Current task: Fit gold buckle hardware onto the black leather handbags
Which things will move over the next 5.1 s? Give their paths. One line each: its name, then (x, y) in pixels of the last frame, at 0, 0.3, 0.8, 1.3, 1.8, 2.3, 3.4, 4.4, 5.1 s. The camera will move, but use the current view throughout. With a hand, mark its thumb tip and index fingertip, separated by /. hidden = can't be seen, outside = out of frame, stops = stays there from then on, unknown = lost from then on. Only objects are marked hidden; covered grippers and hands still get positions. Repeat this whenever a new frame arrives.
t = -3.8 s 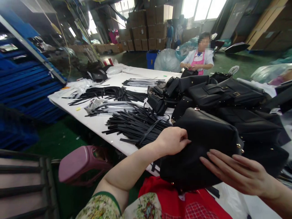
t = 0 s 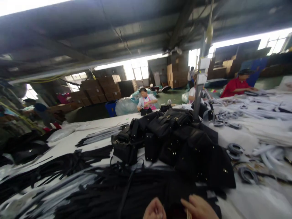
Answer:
black leather handbag with gold clasp: (182, 193) (191, 195) (195, 193) (192, 192) (190, 195) (190, 196) (186, 201) (184, 201) (183, 201)
small wad of clear protective film: hidden (171, 217) outside outside outside outside hidden hidden hidden
left hand: (165, 209)/(162, 210) outside/(171, 218) (184, 216)/outside outside outside outside outside outside outside
right hand: (191, 205)/(182, 199) (195, 213)/(189, 203) (202, 214)/(191, 203) (198, 215)/(187, 204) (196, 218)/(184, 207) outside/(184, 211) outside outside outside

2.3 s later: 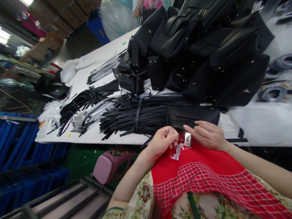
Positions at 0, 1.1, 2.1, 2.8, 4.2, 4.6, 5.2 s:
black leather handbag with gold clasp: (192, 117) (186, 120) (184, 119) stops
left hand: (180, 134)/(173, 139) (193, 145)/(189, 151) (190, 141)/(186, 147) stops
right hand: (192, 131)/(182, 128) (192, 136)/(193, 136) (194, 136)/(197, 135) (192, 135)/(189, 136) (191, 131)/(189, 133) stops

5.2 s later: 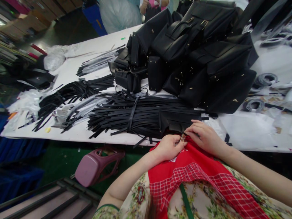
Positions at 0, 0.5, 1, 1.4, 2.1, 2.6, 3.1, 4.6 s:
left hand: (186, 143)/(181, 149) (186, 143)/(180, 150) (186, 143)/(182, 149) (186, 142)/(182, 148) (187, 141)/(184, 147) (186, 141)/(185, 146) (186, 141)/(183, 147) (164, 128)/(166, 135)
right hand: (188, 133)/(186, 135) (186, 136)/(185, 138) (190, 134)/(188, 135) (188, 139)/(184, 138) (186, 137)/(185, 136) (187, 139)/(185, 137) (187, 140)/(188, 143) (180, 131)/(176, 132)

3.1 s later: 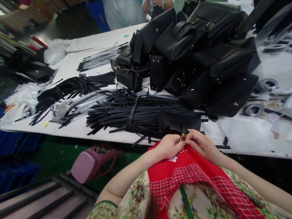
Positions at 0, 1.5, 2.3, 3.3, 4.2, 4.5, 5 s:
black leather handbag with gold clasp: (180, 122) (182, 119) (192, 108) (191, 91) (156, 43) (164, 24) (164, 24)
small wad of clear protective film: hidden hidden (128, 135) (119, 131) (120, 137) (133, 134) (145, 131)
left hand: (186, 142)/(183, 148) (164, 128)/(166, 135) (128, 128)/(129, 135) (124, 131)/(119, 129) (119, 135)/(121, 135) (129, 131)/(135, 132) (142, 129)/(146, 131)
right hand: (187, 141)/(188, 144) (180, 131)/(176, 133) (186, 111)/(188, 103) (206, 78)/(202, 81) (162, 80)/(163, 74) (142, 130)/(139, 122) (146, 130)/(150, 130)

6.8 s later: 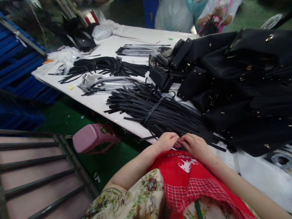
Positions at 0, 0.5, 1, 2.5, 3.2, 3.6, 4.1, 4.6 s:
small wad of clear protective film: (179, 141) (174, 139) (181, 145) (115, 112) (102, 119) hidden hidden hidden
left hand: (180, 138)/(181, 143) (177, 134)/(175, 141) (180, 145)/(179, 146) (117, 112)/(117, 111) (98, 114)/(102, 117) (86, 119)/(90, 126) (93, 122)/(96, 123) (93, 116)/(95, 121)
right hand: (181, 142)/(181, 144) (181, 142)/(180, 142) (182, 147)/(180, 148) (148, 121)/(149, 125) (151, 123)/(154, 125) (147, 124)/(150, 126) stops

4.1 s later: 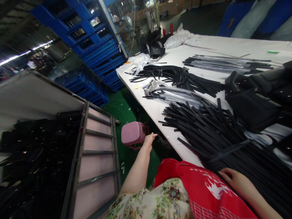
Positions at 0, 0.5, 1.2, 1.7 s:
left hand: (154, 133)/(157, 135) (159, 129)/(159, 134) (182, 132)/(180, 132) (197, 149)/(202, 141)
right hand: (219, 173)/(219, 176) (222, 171)/(221, 175) (242, 189)/(250, 177) (236, 187)/(246, 178)

